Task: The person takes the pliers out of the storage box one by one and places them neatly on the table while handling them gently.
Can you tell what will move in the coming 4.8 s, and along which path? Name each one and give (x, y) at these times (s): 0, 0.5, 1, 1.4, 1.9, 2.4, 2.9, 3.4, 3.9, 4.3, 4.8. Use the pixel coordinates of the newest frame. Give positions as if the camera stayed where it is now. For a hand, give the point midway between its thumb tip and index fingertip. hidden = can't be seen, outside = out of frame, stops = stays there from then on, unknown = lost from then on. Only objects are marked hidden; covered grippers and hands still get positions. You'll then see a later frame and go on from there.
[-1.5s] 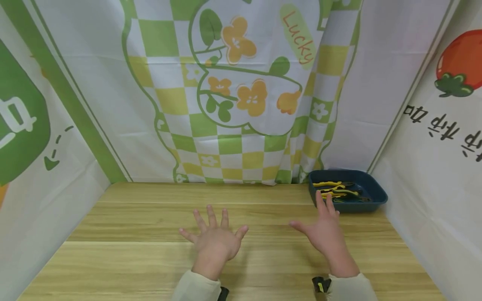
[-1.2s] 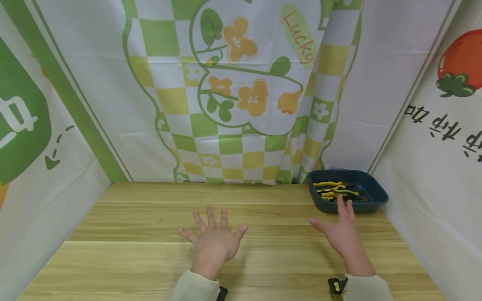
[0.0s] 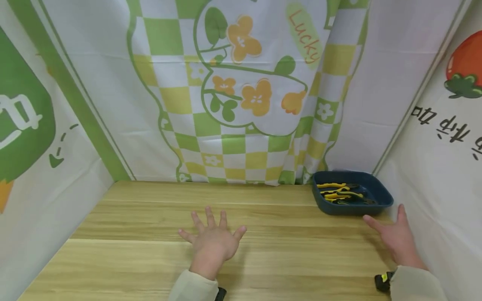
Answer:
dark blue storage box: (352, 193) (352, 193) (352, 193) (352, 193) (352, 193) (352, 193) (349, 196) (349, 196) (344, 198) (337, 201) (326, 209)
green and yellow pliers: (352, 198) (352, 198) (352, 198) (352, 198) (352, 198) (352, 199) (349, 203) (349, 203) (344, 205) (337, 208) (328, 217)
right hand: (375, 207) (377, 202) (379, 197) (377, 195) (374, 194) (374, 196) (371, 197) (368, 198) (364, 201) (357, 203) (348, 212)

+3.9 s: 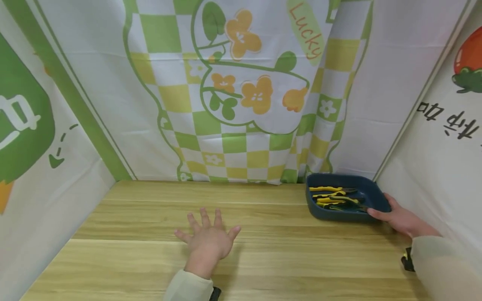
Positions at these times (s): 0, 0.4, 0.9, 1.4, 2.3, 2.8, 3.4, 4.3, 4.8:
dark blue storage box: (347, 197) (340, 200) (329, 208) (324, 213) (314, 216) (305, 220) (290, 227) (276, 236) (271, 241)
green and yellow pliers: (347, 204) (341, 207) (330, 217) (326, 221) (317, 226) (308, 230) (295, 238) (282, 247) (277, 253)
yellow and black pliers: hidden hidden hidden hidden (305, 222) (296, 225) (284, 232) (272, 242) (267, 248)
left hand: (223, 216) (222, 216) (220, 216) (217, 216) (214, 216) (211, 216) (205, 216) unknown
right hand: (368, 200) (361, 202) (351, 211) (347, 214) (338, 216) (330, 220) (317, 226) (305, 234) (300, 237)

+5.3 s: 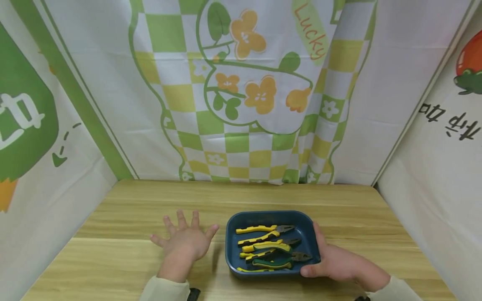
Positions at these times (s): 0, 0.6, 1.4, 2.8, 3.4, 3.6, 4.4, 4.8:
left hand: (201, 214) (197, 214) (202, 207) (247, 213) (259, 228) (262, 233) (263, 246) (263, 247)

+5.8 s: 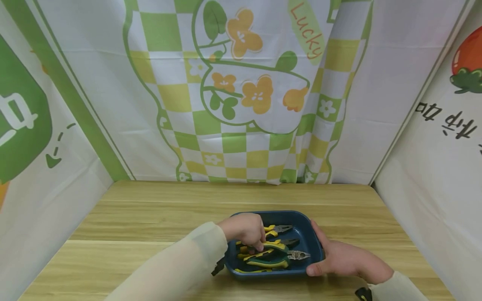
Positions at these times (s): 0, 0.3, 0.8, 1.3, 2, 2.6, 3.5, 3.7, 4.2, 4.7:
green and yellow pliers: (274, 255) (273, 253) (274, 240) (252, 213) (200, 207) (180, 221) (183, 224) (184, 223) (185, 223) (181, 224)
left hand: (257, 245) (255, 243) (254, 233) (236, 214) (188, 212) (167, 228) (169, 234) (175, 222) (188, 222) (184, 224)

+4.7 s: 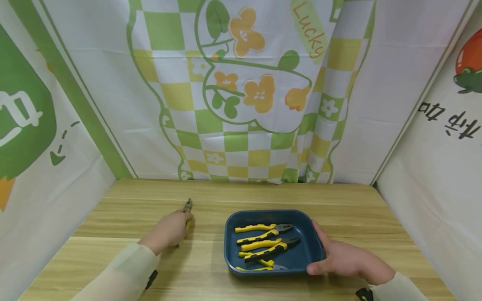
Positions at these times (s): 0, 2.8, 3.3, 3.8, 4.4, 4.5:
green and yellow pliers: (182, 222) hidden hidden (81, 237) stops

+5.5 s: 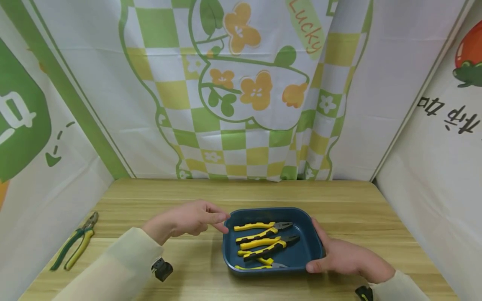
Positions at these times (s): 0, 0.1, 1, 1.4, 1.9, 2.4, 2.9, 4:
left hand: (222, 215) (227, 217) (245, 219) (246, 221) (248, 228) (249, 236) (247, 243) (251, 244)

